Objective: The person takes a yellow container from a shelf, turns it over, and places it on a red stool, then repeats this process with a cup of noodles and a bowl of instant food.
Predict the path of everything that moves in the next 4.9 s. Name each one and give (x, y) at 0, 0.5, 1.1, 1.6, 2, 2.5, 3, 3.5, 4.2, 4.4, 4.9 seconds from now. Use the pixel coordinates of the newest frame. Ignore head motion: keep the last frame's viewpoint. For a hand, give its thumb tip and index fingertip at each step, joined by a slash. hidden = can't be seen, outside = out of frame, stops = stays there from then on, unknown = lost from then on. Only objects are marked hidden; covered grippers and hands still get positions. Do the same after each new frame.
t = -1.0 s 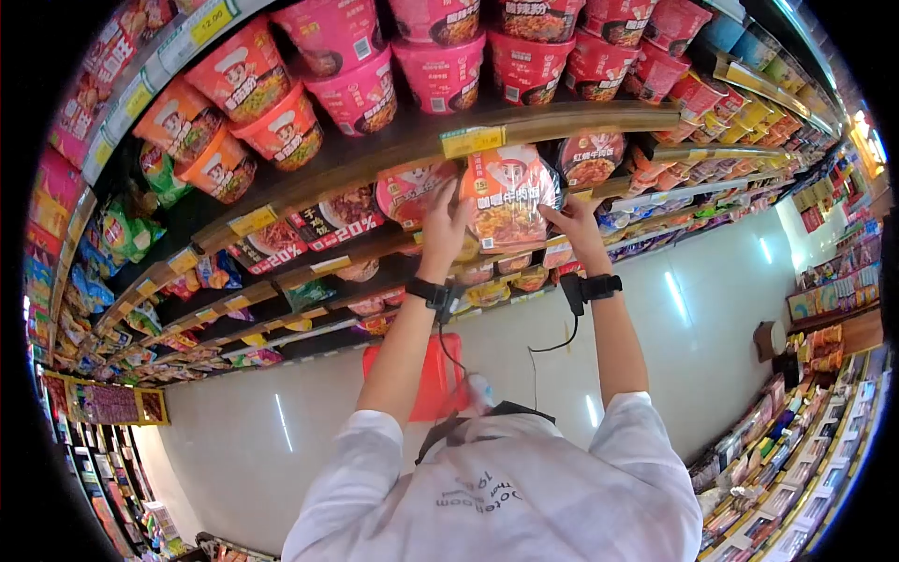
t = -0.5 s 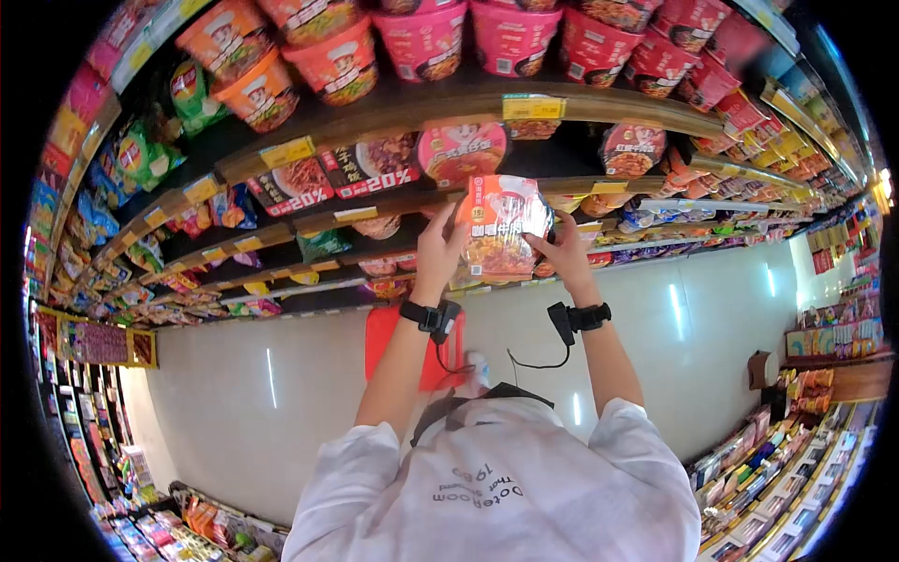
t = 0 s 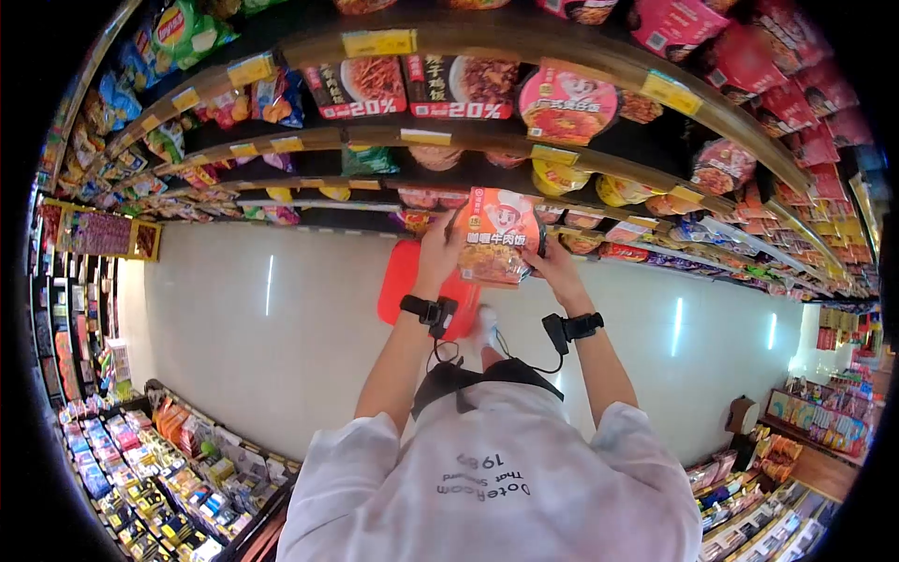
orange curry beef rice box: (497, 237) (463, 255) (445, 273) stops
dark red braised beef rice box: (722, 166) (722, 166) (722, 166) (722, 166) (722, 166) (722, 166) (722, 166) (722, 166) (716, 174) (724, 174) (726, 185)
left hand: (456, 229)/(454, 213) (433, 248)/(429, 231) (428, 265)/(426, 254) (428, 261)/(421, 257) (427, 267)/(421, 255) (446, 285)/(437, 252) (482, 317)/(481, 280) (636, 250)/(639, 213) (699, 169)/(689, 150) (708, 167)/(697, 153) (713, 192)/(705, 173)
right hand: (524, 253)/(527, 240) (488, 266)/(490, 253) (460, 279)/(463, 272) (451, 274)/(460, 260) (453, 278)/(457, 272) (474, 292)/(473, 280) (521, 335)/(509, 321) (711, 252)/(717, 237) (737, 180)/(738, 175) (746, 177)/(745, 173) (745, 199)/(744, 194)

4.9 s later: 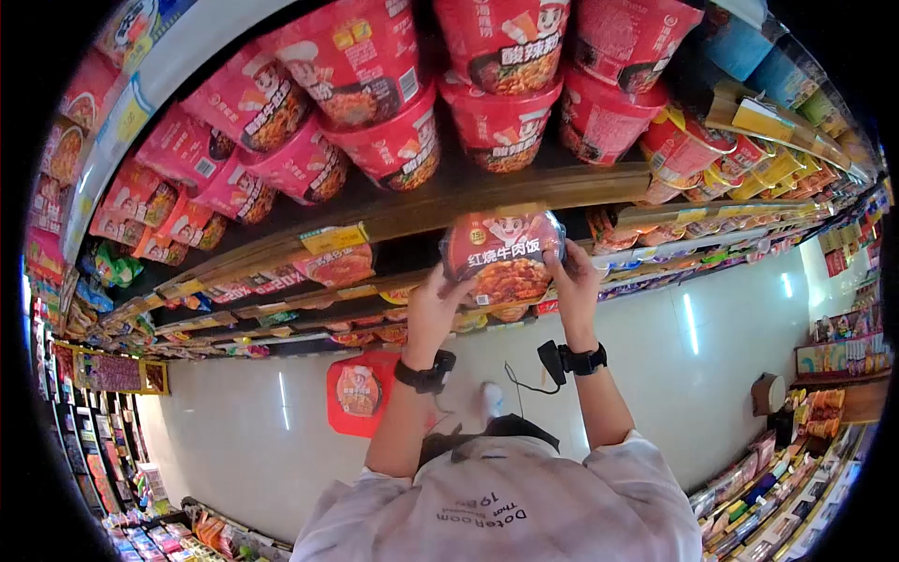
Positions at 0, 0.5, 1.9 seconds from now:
dark red braised beef rice box: (503, 257) (437, 313) (339, 393)
left hand: (472, 282)/(461, 263) (404, 349)/(395, 330) (323, 409)/(319, 405)
right hand: (547, 255)/(556, 242) (477, 315)/(486, 298) (360, 392)/(371, 392)

